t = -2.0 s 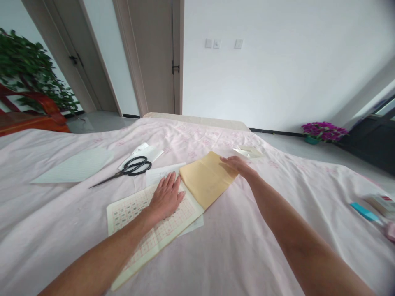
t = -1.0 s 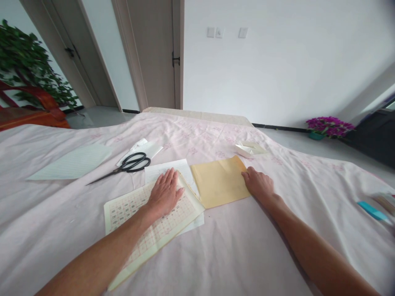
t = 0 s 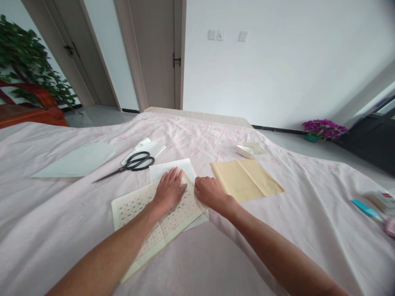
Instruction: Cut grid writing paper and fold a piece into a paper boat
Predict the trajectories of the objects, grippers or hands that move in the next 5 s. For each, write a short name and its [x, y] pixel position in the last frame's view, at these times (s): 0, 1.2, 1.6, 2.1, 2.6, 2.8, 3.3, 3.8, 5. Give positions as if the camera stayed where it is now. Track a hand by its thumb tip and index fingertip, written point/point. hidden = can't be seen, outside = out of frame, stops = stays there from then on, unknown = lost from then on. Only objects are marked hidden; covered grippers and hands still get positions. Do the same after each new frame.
tan kraft paper cover with printed text: hidden hidden hidden [202, 167] [194, 200] [193, 197] [192, 197] [193, 192] [193, 182]
cream grid writing notebook: [154, 215] [155, 219] [154, 216] [193, 183] [193, 214] [193, 212] [192, 211] [191, 212] [197, 211]
left hand: [185, 185]/[183, 172] [187, 184]/[186, 174] [201, 225]/[193, 194] [191, 179]/[193, 175] [182, 181]/[185, 173] [179, 181]/[183, 172] [178, 181]/[183, 172] [177, 181]/[182, 172] [170, 166]/[184, 172]
right hand: [199, 185]/[199, 188] [212, 201]/[215, 205] [206, 199]/[213, 204] [219, 162]/[215, 169] [203, 243]/[193, 201] [201, 238]/[193, 210] [202, 222]/[201, 215] [185, 232]/[190, 225] [204, 180]/[211, 184]

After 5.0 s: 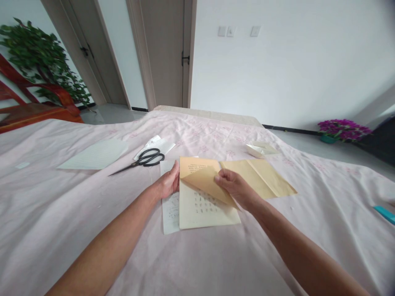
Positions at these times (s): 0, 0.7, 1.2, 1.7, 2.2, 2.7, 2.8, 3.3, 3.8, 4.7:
tan kraft paper cover with printed text: [204, 178] [242, 170] [237, 187] [240, 196] [263, 194] [268, 193] stops
cream grid writing notebook: [207, 207] [179, 199] [172, 204] [172, 204] [175, 205] [171, 218] [171, 217] [176, 219] [176, 215] [152, 223]
left hand: [181, 163]/[193, 169] [177, 175]/[183, 173] [203, 183]/[205, 176] [201, 185]/[202, 173] [189, 178]/[196, 169] [191, 186]/[189, 180] [191, 184]/[189, 181] [203, 182]/[203, 179] [198, 178]/[195, 179] [175, 178]/[173, 185]
right hand: [214, 177]/[222, 182] [267, 138]/[267, 144] [259, 162]/[259, 165] [262, 175]/[264, 180] [283, 172]/[284, 170] [213, 185]/[213, 182] [210, 186]/[211, 184] [208, 192]/[209, 195] [206, 190]/[207, 190] [165, 161]/[161, 158]

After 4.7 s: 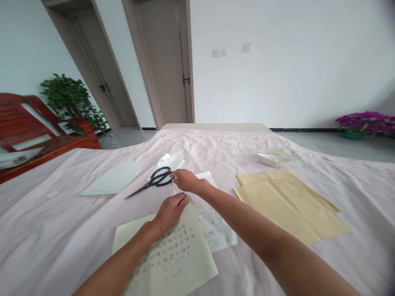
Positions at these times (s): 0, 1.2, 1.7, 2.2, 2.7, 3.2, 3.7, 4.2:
cream grid writing notebook: [168, 251] [174, 217] [177, 211] [184, 207] [186, 190] [189, 189] [187, 186] [191, 185]
black scissors: [152, 183] [227, 179] [237, 187] [222, 193] [226, 186] [232, 188] [241, 199] [237, 186]
white lined sheet with handwriting: [213, 219] [217, 226] [195, 218] stops
left hand: [188, 198]/[186, 206] [190, 172]/[188, 178] [193, 169]/[190, 176] [199, 169]/[198, 169] [216, 206]/[220, 210] [217, 199]/[214, 199] [215, 192]/[213, 192] [217, 194]/[220, 196]
right hand: [176, 180]/[171, 177] [215, 182]/[218, 190] [230, 193]/[229, 194] [217, 210]/[218, 207] [217, 198]/[218, 196] [221, 202]/[223, 199] [242, 216]/[239, 212] [225, 196]/[225, 197]

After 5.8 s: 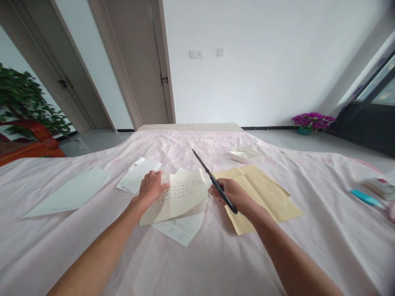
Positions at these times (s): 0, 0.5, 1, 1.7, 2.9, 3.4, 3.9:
cream grid writing notebook: [177, 196] [176, 193] [175, 190] [204, 190] stops
black scissors: [214, 181] [235, 180] [246, 198] stops
right hand: [213, 191]/[216, 194] [239, 185]/[245, 186] [179, 201]/[180, 172] [249, 172]/[249, 172] [161, 223]/[166, 199] [155, 203]/[161, 199] [160, 193]/[164, 197]

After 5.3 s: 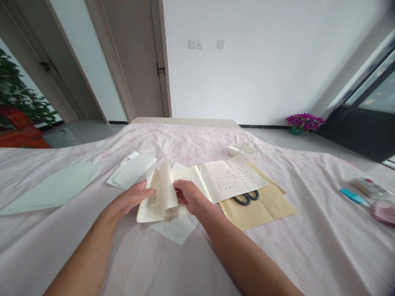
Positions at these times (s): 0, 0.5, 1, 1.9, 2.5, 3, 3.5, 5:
cream grid writing notebook: [201, 185] [193, 183] [180, 185] [174, 187] [171, 185] [176, 185] [173, 183] [177, 185]
left hand: [160, 189]/[162, 187] [142, 189]/[139, 190] [142, 175]/[139, 165] [172, 165]/[173, 152] [162, 166]/[167, 167] [122, 184]/[124, 183] [107, 190]/[105, 184] [215, 192]/[191, 162]
right hand: [173, 184]/[174, 186] [249, 165]/[250, 165] [236, 169]/[236, 170] [171, 166]/[173, 170] [181, 164]/[183, 168] [235, 171]/[233, 174] [233, 176]/[232, 174] [207, 172]/[215, 178]

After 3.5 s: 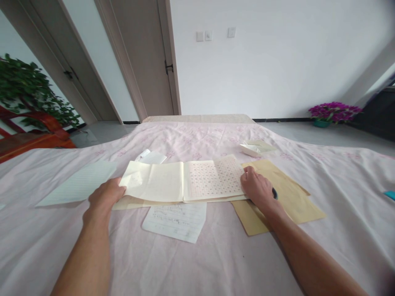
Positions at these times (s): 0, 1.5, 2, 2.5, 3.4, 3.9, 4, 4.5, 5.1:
left hand: [123, 188]/[121, 181] [228, 192]/[202, 161] [205, 187]/[208, 173] unknown
right hand: [247, 175]/[246, 173] [219, 172]/[228, 178] [214, 169]/[215, 182] [242, 168]/[246, 175] [242, 170]/[245, 177] [242, 170]/[245, 176] [242, 169]/[245, 176] [243, 169]/[245, 176] [245, 166]/[246, 173]

